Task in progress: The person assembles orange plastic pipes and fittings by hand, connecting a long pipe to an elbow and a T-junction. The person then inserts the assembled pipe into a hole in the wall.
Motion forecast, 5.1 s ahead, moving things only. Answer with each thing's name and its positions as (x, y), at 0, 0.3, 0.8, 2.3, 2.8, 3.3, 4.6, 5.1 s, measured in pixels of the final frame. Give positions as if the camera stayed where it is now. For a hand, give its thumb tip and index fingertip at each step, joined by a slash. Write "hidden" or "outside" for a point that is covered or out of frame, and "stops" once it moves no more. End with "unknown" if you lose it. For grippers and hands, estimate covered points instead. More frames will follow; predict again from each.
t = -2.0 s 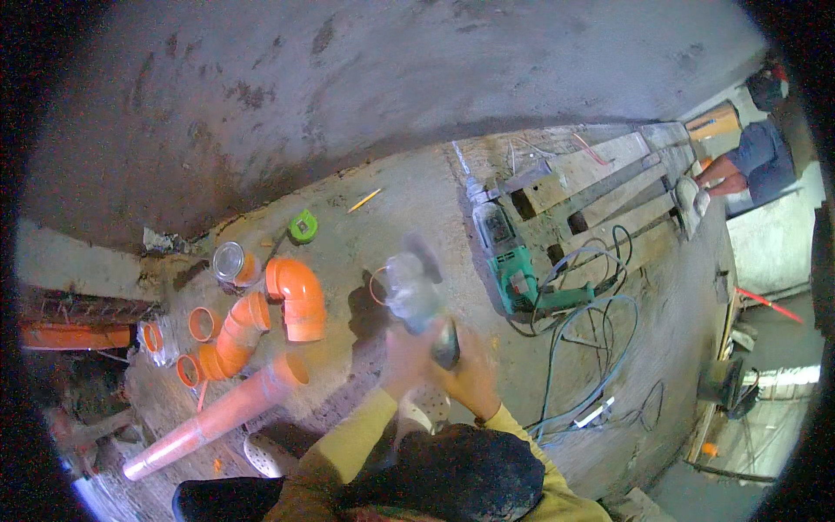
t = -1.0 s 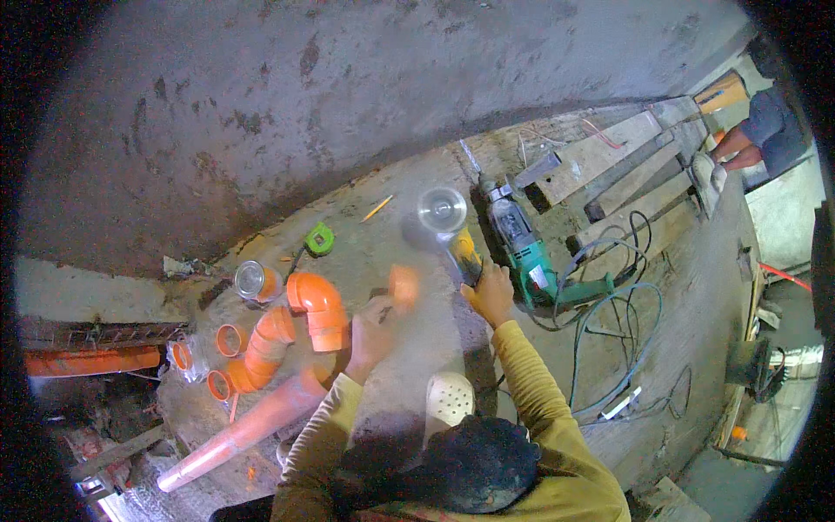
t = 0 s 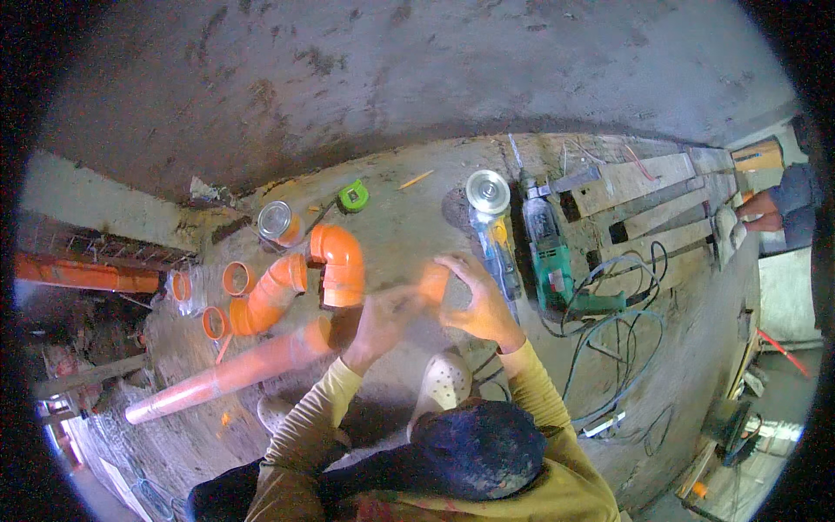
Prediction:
short orange pipe piece: (432, 283) (422, 295) (404, 294) (437, 293) (417, 284) (255, 270) (261, 318) (276, 329)
orange multi-elbow pipe assembly: (265, 300) (265, 300) (265, 300) (265, 300) (276, 285) (230, 332) (242, 352) (254, 366)
left hand: (420, 300)/(424, 298) (407, 290)/(405, 296) (386, 300)/(385, 259) (418, 282)/(417, 258) (301, 295)/(283, 255) (257, 320)/(233, 278) (280, 360)/(239, 314) (290, 372)/(252, 324)
right hand: (437, 313)/(440, 257) (426, 322)/(424, 264) (404, 309)/(412, 270) (433, 296)/(438, 271) (428, 265)/(415, 256) (255, 303)/(249, 247) (248, 315)/(254, 293) (269, 341)/(261, 310)

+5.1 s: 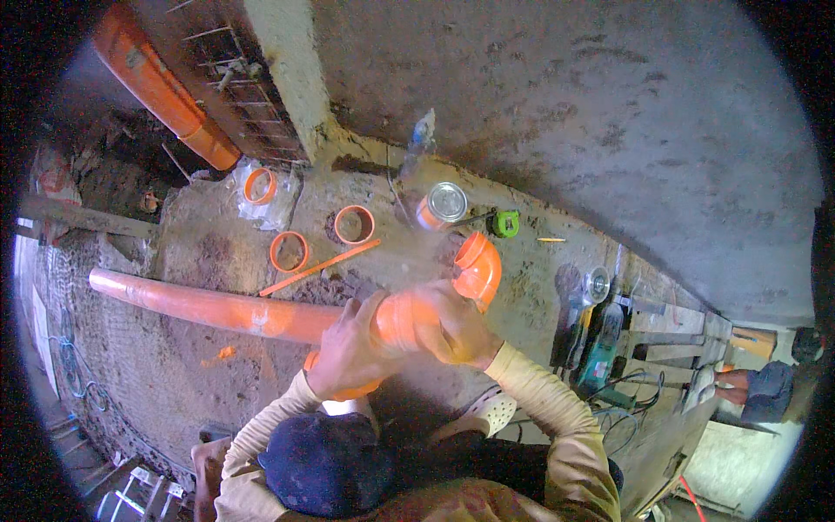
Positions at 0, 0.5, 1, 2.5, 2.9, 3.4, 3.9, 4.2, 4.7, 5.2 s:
short orange pipe piece: (431, 320) (400, 333) (398, 332) (402, 298) (399, 300) (393, 316) (388, 330) (372, 351) (381, 353) (375, 356)
orange multi-elbow pipe assembly: (369, 342) (357, 354) (347, 351) (337, 326) (340, 329) (334, 344) (343, 349) (342, 365) (349, 370) (341, 373)
left hand: (406, 363)/(375, 292) (385, 372)/(362, 303) (387, 370)/(360, 304) (381, 339)/(341, 279) (382, 348)/(345, 288) (375, 361)/(348, 300) (373, 368)/(345, 313) (370, 386)/(340, 331) (374, 392)/(350, 337) (373, 394)/(341, 343)
right hand: (417, 328)/(416, 290) (394, 343)/(397, 302) (389, 344)/(391, 319) (406, 290)/(404, 270) (394, 293)/(391, 276) (387, 316)/(386, 296) (377, 323)/(377, 309) (362, 349)/(363, 327) (376, 365)/(373, 347) (365, 363)/(363, 339)

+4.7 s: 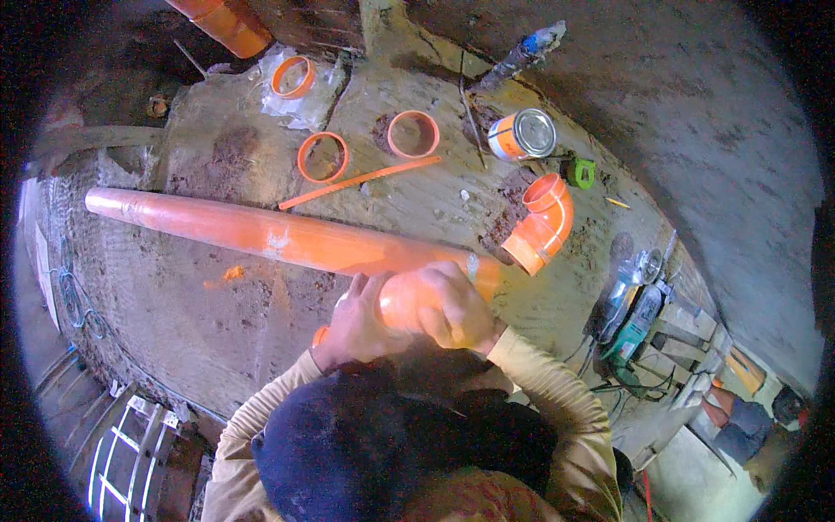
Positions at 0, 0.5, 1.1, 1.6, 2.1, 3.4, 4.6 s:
short orange pipe piece: (431, 299) (420, 300) (416, 304) (425, 312) (418, 275) (434, 288) (439, 318)
orange multi-elbow pipe assembly: (385, 313) (374, 316) (368, 315) (376, 320) (318, 266) (273, 170) (286, 310)
left hand: (408, 338)/(388, 269) (406, 341)/(376, 276) (401, 339)/(373, 274) (406, 348)/(381, 274) (371, 292)/(364, 251) (332, 244)/(307, 182) (154, 310)/(176, 268)
right hand: (421, 313)/(421, 290) (407, 307)/(408, 277) (389, 317)/(410, 268) (403, 327)/(422, 274) (383, 304)/(408, 241) (417, 299)/(436, 239) (435, 300)/(426, 277)

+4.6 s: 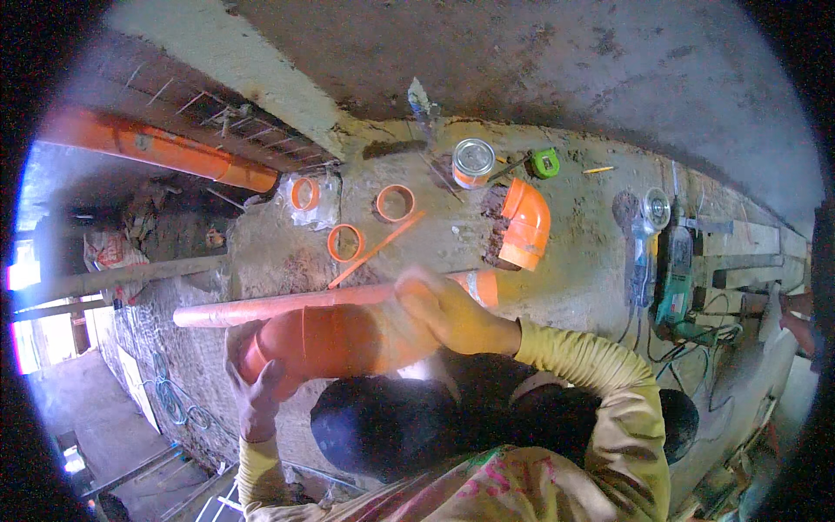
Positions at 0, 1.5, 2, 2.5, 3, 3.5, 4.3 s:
short orange pipe piece: (416, 317) (424, 337) (424, 321) (420, 318) (428, 269) (439, 264) (437, 279)
orange multi-elbow pipe assembly: (329, 342) (330, 364) (331, 355) (331, 356) (358, 334) (404, 298) (408, 314)
left hand: (245, 363)/(259, 340) (307, 350)/(332, 321) (321, 352)/(336, 317) (344, 352)/(354, 308) (371, 360)/(393, 299) (426, 331)/(403, 257) (437, 336)/(401, 274)
right hand: (404, 304)/(401, 293) (407, 310)/(404, 315) (403, 308)/(398, 298) (398, 307)/(394, 295) (417, 273)/(414, 235) (432, 260)/(433, 231) (430, 271)/(427, 258)

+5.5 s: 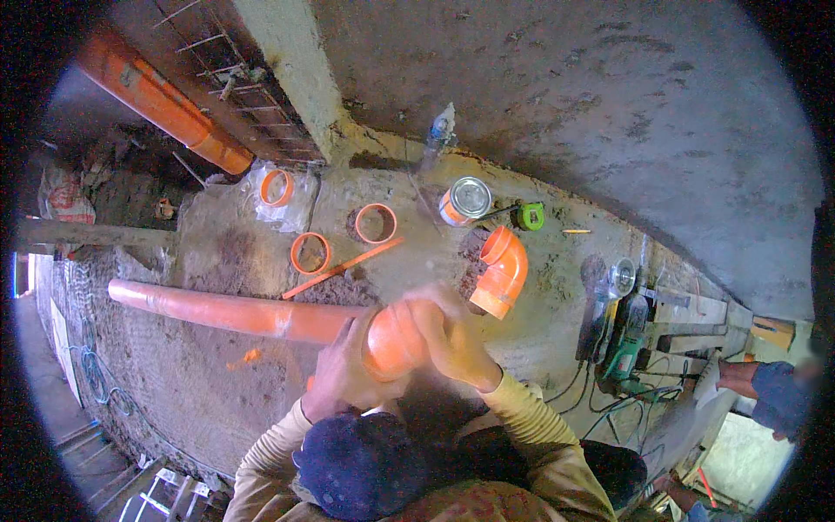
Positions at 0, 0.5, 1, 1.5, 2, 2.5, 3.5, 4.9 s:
short orange pipe piece: (421, 329) (415, 335) (411, 350) (414, 328) (413, 333) (408, 339) (408, 343) (398, 354)
orange multi-elbow pipe assembly: (380, 352) (376, 356) (372, 364) (371, 351) (371, 355) (374, 359) (375, 361) (334, 362)
left hand: (404, 378)/(372, 309) (398, 378)/(374, 311) (392, 392)/(376, 323) (391, 377)/(373, 309) (386, 387)/(375, 313) (402, 379)/(378, 315) (401, 382)/(383, 316) (380, 371)/(362, 342)
right hand: (417, 310)/(409, 300) (413, 311)/(404, 311) (409, 350)/(401, 322) (407, 328)/(412, 297) (408, 335)/(404, 304) (402, 324)/(399, 310) (410, 332)/(401, 311) (379, 382)/(383, 317)

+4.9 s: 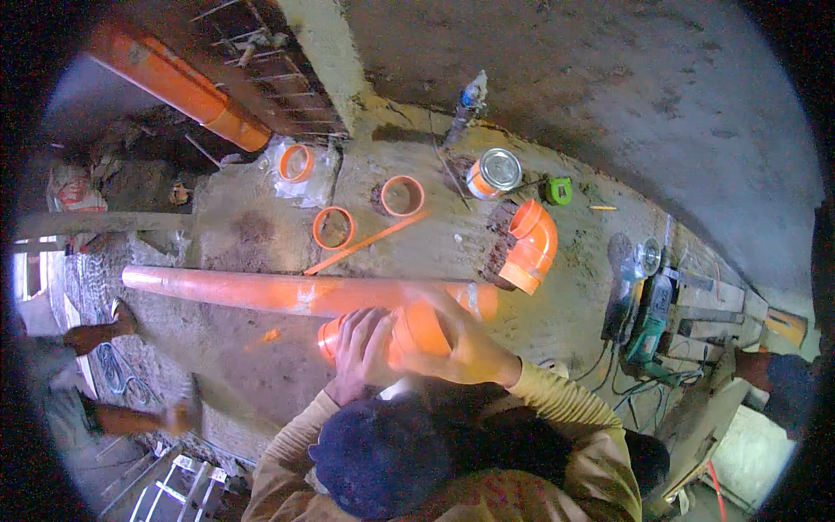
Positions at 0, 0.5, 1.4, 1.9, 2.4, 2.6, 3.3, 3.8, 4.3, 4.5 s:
short orange pipe piece: (428, 329) (398, 333) (412, 283) (391, 281) (387, 280) (388, 285) (483, 256) (493, 263) (506, 272) (469, 268)
orange multi-elbow pipe assembly: (359, 339) (343, 259) (323, 211) (306, 221) (294, 225) (294, 218) (413, 172) (726, 104) (452, 141) (367, 175)
left hand: (407, 349)/(389, 318) (339, 289)/(353, 271) (363, 256)/(356, 234) (342, 258)/(334, 238) (340, 270)/(332, 247) (337, 267)/(328, 239) (463, 232)/(408, 178) (760, 301)/(791, 236) (450, 244)/(426, 194) (391, 230)/(393, 208)
right hand: (408, 360)/(412, 290) (382, 360)/(381, 294) (410, 277)/(417, 246) (392, 274)/(393, 250) (389, 271)/(403, 242) (389, 277)/(402, 249) (517, 225)/(501, 207) (614, 213)/(602, 183) (494, 270)/(542, 233) (434, 278)/(476, 238)

